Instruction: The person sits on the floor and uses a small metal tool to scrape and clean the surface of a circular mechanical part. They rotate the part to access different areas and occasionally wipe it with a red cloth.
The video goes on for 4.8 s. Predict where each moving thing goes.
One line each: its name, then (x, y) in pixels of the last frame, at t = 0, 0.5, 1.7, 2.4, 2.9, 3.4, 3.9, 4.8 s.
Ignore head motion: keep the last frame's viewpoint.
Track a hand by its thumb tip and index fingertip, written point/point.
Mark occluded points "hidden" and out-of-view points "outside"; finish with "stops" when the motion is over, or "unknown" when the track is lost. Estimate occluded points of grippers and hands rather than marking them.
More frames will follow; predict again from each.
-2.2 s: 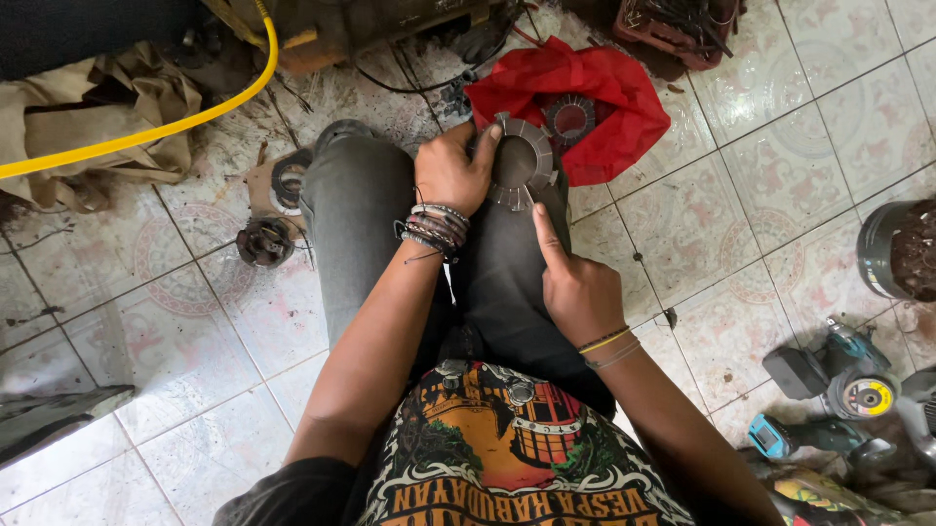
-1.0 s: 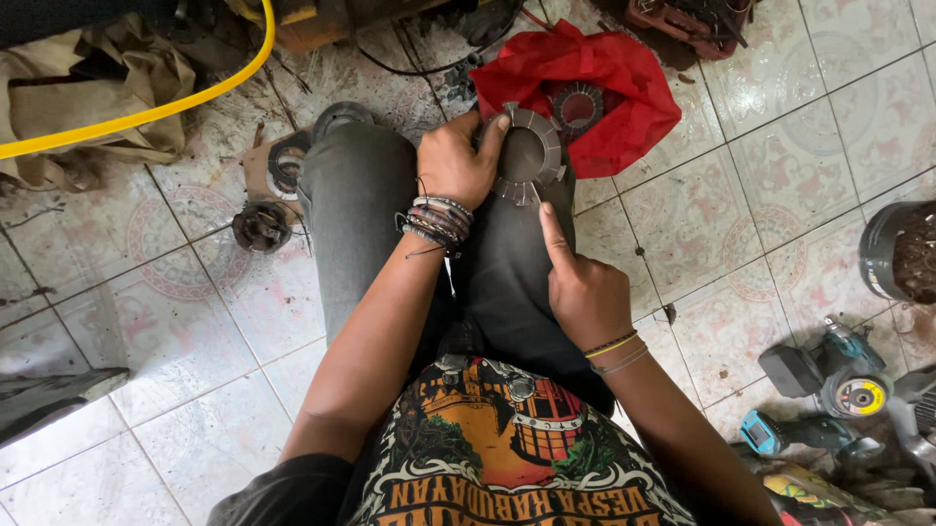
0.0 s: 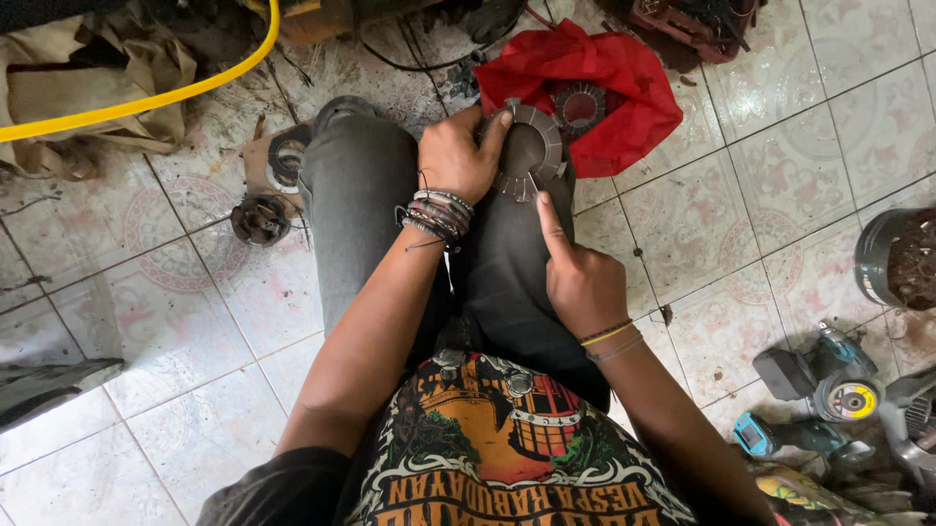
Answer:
thin metal hacksaw blade: (534, 184) (535, 184) (538, 193) (532, 181) (534, 183) (537, 193) (535, 188) (557, 185)
right hand: (561, 252)/(540, 193) (562, 253)/(540, 195) (567, 262)/(543, 203) (561, 247)/(538, 188) (562, 253)/(539, 194) (568, 261)/(543, 203) (564, 255)/(539, 196) (573, 240)/(561, 183)

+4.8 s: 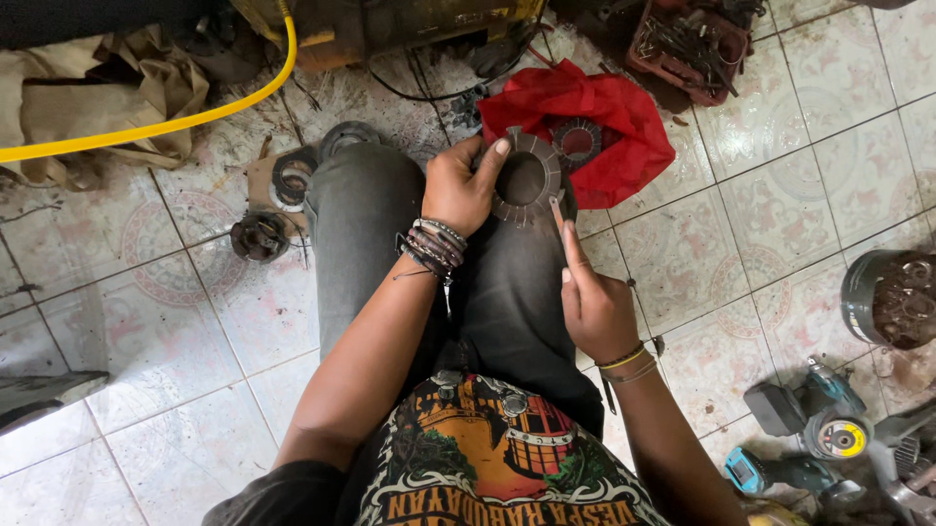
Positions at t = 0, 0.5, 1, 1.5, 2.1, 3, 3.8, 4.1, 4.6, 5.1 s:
ring-shaped clutch friction plate: (521, 178) (517, 174) (417, 147) (387, 151) (408, 167) (401, 163) stops
thin metal hacksaw blade: (559, 218) (573, 226) (474, 157) (414, 141) (434, 137) (437, 163) (432, 169) (432, 167) (442, 168) (447, 167)
left hand: (502, 145)/(497, 167) (495, 145)/(499, 150) (379, 146)/(372, 140) (361, 160)/(347, 150) (377, 120)/(378, 134) (380, 120)/(368, 140) (392, 124)/(374, 136) (391, 124)/(375, 136) (386, 123)/(372, 136) (381, 121)/(370, 136)
right hand: (572, 272)/(563, 217) (577, 261)/(589, 200) (497, 175)/(478, 158) (430, 146)/(455, 162) (443, 131)/(493, 163) (453, 160)/(480, 163) (447, 162)/(476, 165) (448, 161)/(481, 168) (457, 159)/(486, 163) (462, 161)/(488, 160)

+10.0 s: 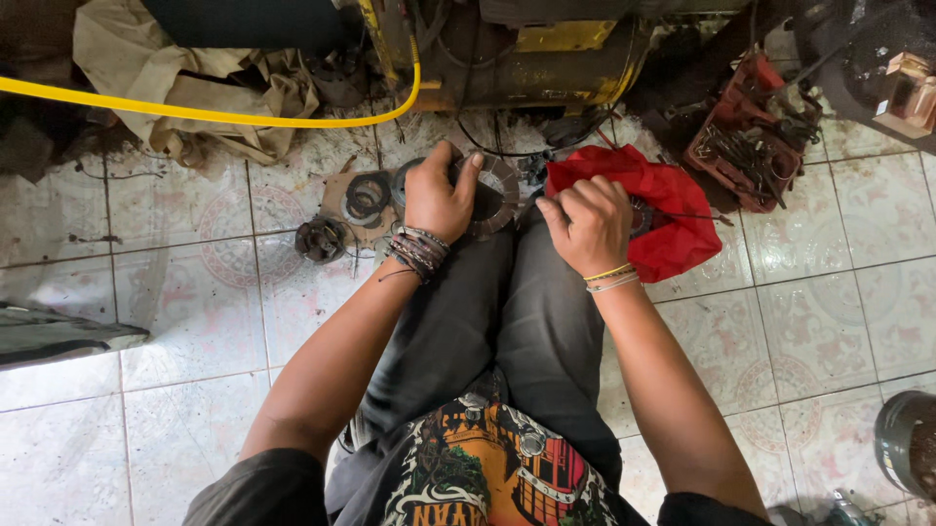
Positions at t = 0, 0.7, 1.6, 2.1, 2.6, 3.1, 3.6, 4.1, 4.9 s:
thin metal hacksaw blade: (526, 203) (520, 202) (516, 203) (523, 202) (508, 204) (507, 201) (516, 201) (522, 201) (514, 200)

